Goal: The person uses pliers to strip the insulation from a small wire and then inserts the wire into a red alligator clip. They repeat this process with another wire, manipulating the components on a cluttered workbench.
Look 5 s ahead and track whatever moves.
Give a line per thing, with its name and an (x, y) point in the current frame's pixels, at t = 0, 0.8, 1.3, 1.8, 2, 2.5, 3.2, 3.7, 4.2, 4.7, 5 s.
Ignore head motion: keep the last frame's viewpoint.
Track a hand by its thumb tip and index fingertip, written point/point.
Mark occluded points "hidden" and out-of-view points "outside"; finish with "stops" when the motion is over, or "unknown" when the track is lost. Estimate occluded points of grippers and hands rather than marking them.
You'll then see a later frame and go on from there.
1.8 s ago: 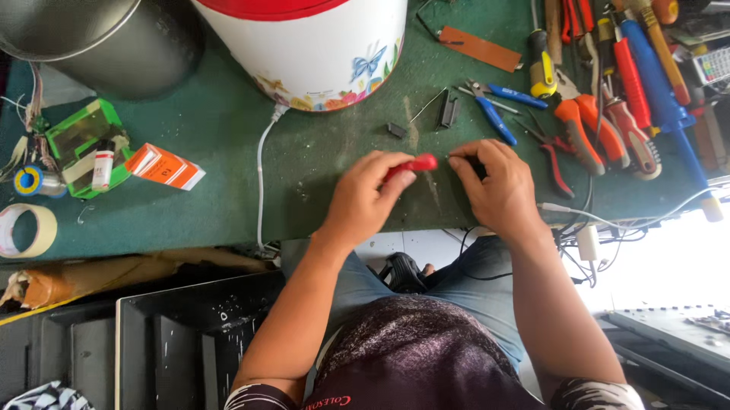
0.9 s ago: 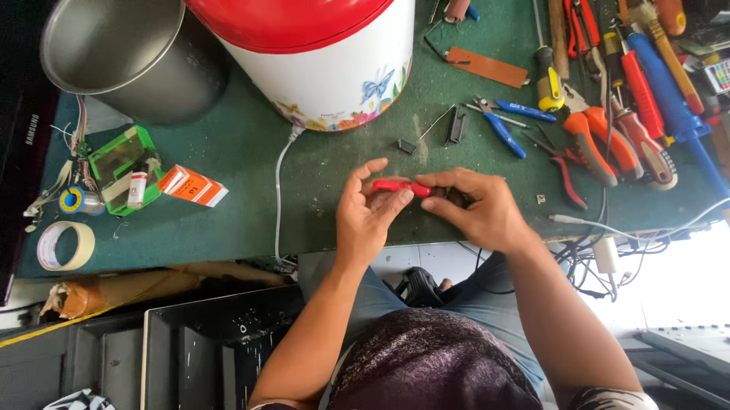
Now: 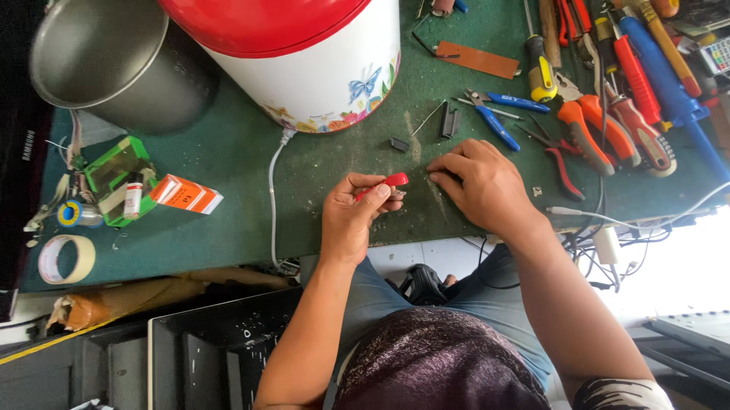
red plastic clip: (384, 184) (382, 183) (384, 183) (384, 184) (384, 187) (390, 194) (387, 190) (384, 193) (389, 193) (358, 189) (368, 207)
small metal wire spring: hidden hidden hidden hidden hidden hidden hidden hidden hidden (370, 200) (373, 220)
left hand: (387, 189)/(383, 181) (384, 187)/(379, 181) (386, 188)/(378, 181) (387, 188)/(379, 182) (386, 191)/(377, 184) (398, 201)/(386, 190) (391, 197)/(384, 186) (388, 199)/(380, 184) (384, 209)/(382, 193) (350, 206)/(353, 190) (361, 224)/(360, 203)
right hand: (435, 176)/(434, 166) (410, 189)/(412, 190) (409, 182)/(411, 190) (410, 185)/(414, 191) (407, 187)/(412, 192) (409, 193)/(411, 195) (408, 190)/(407, 187) (407, 190)/(399, 174) (405, 187)/(396, 175) (405, 183)/(404, 173) (393, 187)/(393, 178)

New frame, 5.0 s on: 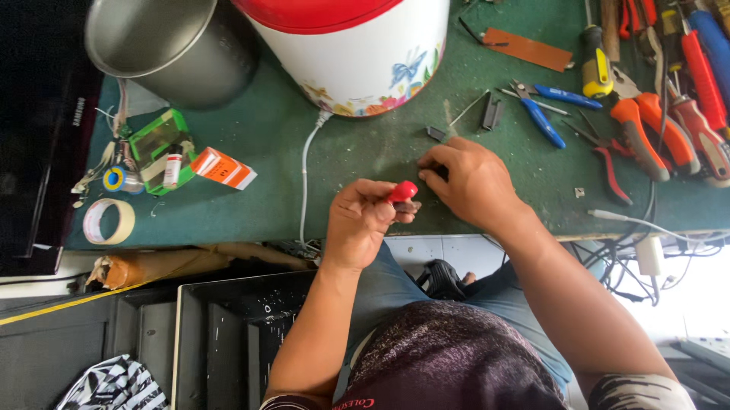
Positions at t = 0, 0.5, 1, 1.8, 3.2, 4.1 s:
red plastic clip: (400, 194) (408, 193) (423, 177) (429, 178) (439, 189) (440, 219)
small metal wire spring: (405, 207) (410, 209) (424, 191) (432, 192) (441, 203) hidden
left hand: (392, 210)/(393, 189) (398, 210)/(400, 189) (412, 194)/(413, 178) (417, 192)/(417, 182) (433, 208)/(429, 190) (441, 236)/(437, 215)
right hand: (426, 176)/(428, 167) (451, 185)/(451, 172) (452, 182)/(452, 168) (451, 185)/(458, 173) (462, 201)/(462, 168) (465, 228)/(452, 176)

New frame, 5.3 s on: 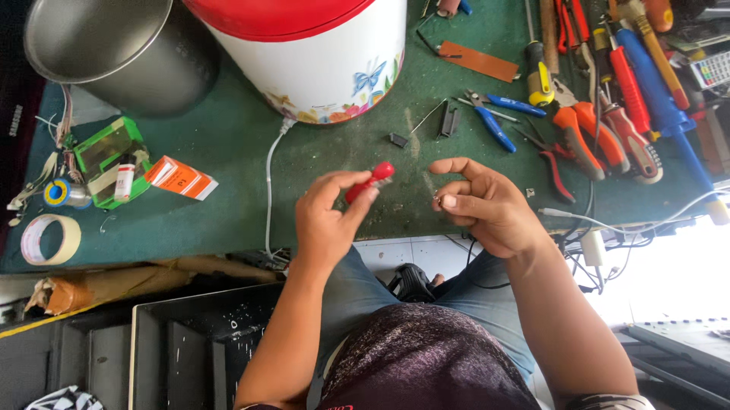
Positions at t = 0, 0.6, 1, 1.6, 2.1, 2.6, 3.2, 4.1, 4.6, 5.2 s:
red and black needle-nose pliers: (549, 150) (549, 150) (549, 150) (566, 133) (556, 175) (460, 195) (442, 193) (471, 240) (473, 244) (456, 256)
small metal wire spring: (437, 200) (430, 217) (389, 201) (399, 205) (392, 212) (413, 225) (428, 225) (406, 231) (409, 231) (408, 223)
left hand: (374, 189)/(367, 176) (426, 225)/(426, 210) (384, 208)/(380, 199) (394, 211)/(392, 205) (391, 222)/(381, 213) (416, 227)/(405, 218) (425, 228)/(421, 215) (397, 236)/(399, 230) stops
right hand: (443, 205)/(433, 167) (432, 225)/(433, 184) (512, 163)/(520, 150) (578, 157)/(571, 139) (568, 178)/(559, 187) (444, 228)/(436, 218) (425, 223)/(421, 221) (467, 257)/(482, 251) (469, 261)/(486, 256) (463, 266)/(463, 299)

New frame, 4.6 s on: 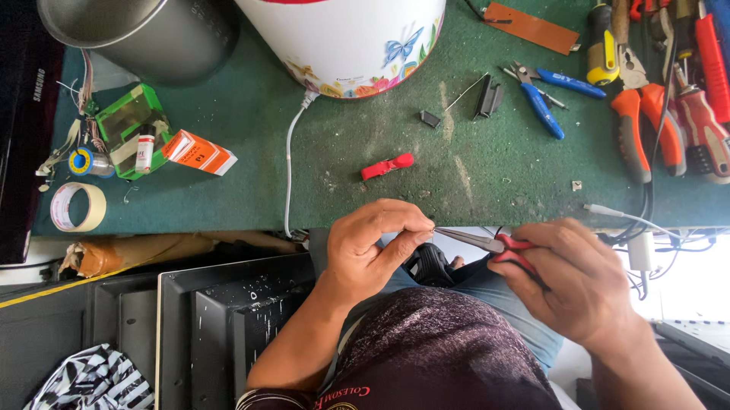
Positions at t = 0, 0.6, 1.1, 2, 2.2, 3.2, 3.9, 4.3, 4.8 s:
red and black needle-nose pliers: (503, 247) (483, 258) (490, 260) (493, 257) (515, 245) (512, 262) (492, 262) (507, 258) (512, 258)
small metal wire spring: (432, 228) (431, 220) (427, 234) (435, 236) (436, 246) (440, 243) (437, 230) (440, 233) (442, 234)
left hand: (425, 233)/(427, 226) (418, 234)/(423, 225) (422, 235)/(433, 232) (433, 242)/(432, 238) (429, 245)/(432, 241) (435, 249)/(431, 242) (435, 243)/(433, 235) stops
right hand: (496, 263)/(516, 257) (489, 267)/(485, 300) (488, 277)/(493, 272) (494, 279)/(487, 276) (517, 264)/(525, 253) (501, 278)/(533, 275) (494, 273)/(499, 306) (495, 276)/(515, 275) (502, 277)/(517, 272)

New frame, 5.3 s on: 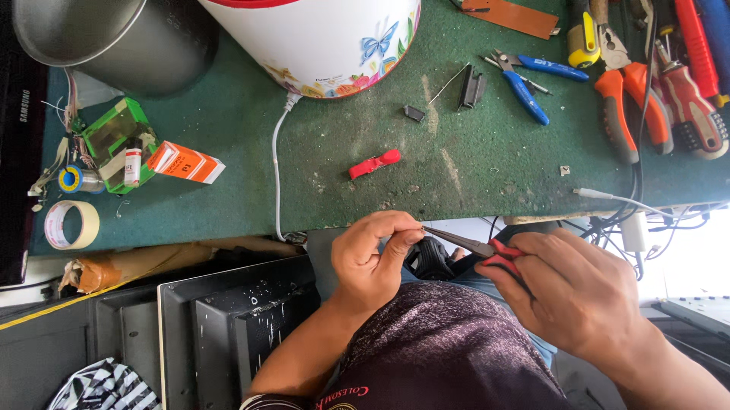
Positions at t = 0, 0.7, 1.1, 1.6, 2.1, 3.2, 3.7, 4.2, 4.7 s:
small metal wire spring: (422, 228) (418, 236) (424, 243) (424, 244) (425, 248) (430, 250) (421, 240) stops
left hand: (414, 231)/(414, 231) (412, 241)/(419, 231) (417, 251)/(422, 239) (417, 253)/(422, 241) (420, 255)/(424, 243) (424, 258)/(432, 248) (419, 244)/(413, 241) (424, 247)/(417, 242) (417, 246)/(432, 239)
right hand: (483, 265)/(517, 269) (472, 264)/(482, 244) (474, 264)/(483, 243) (480, 261)/(489, 244) (479, 264)/(486, 241) (486, 264)/(501, 257) (503, 284)/(495, 279) (486, 280)/(497, 273) (488, 281)/(507, 277)

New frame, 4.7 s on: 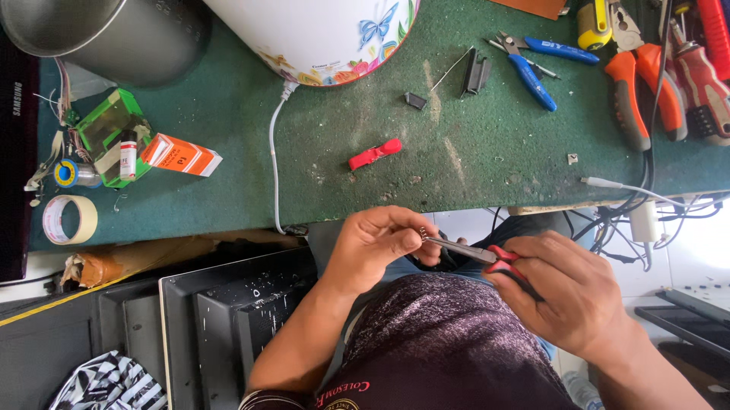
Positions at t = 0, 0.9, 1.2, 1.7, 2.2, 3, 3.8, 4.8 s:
red and black needle-nose pliers: (494, 257) (497, 257) (509, 258) (513, 258) (519, 252) (523, 250) (519, 262) (508, 272)
small metal wire spring: (424, 235) (430, 243) (434, 245) (436, 240) (441, 236) (442, 234) (442, 243) (441, 254)
left hand: (418, 238)/(434, 231) (418, 244)/(427, 239) (421, 241)/(425, 238) (428, 241)/(427, 242) (431, 236)/(431, 245) (429, 230)/(427, 244) (435, 239)/(441, 238) (435, 248)/(437, 243)
right hand: (491, 274)/(511, 269) (497, 274)/(506, 265) (505, 273)/(527, 265) (513, 273)/(545, 272) (520, 274)/(547, 265) (517, 267)/(539, 259) (520, 285)/(538, 275) (513, 279)/(550, 316)

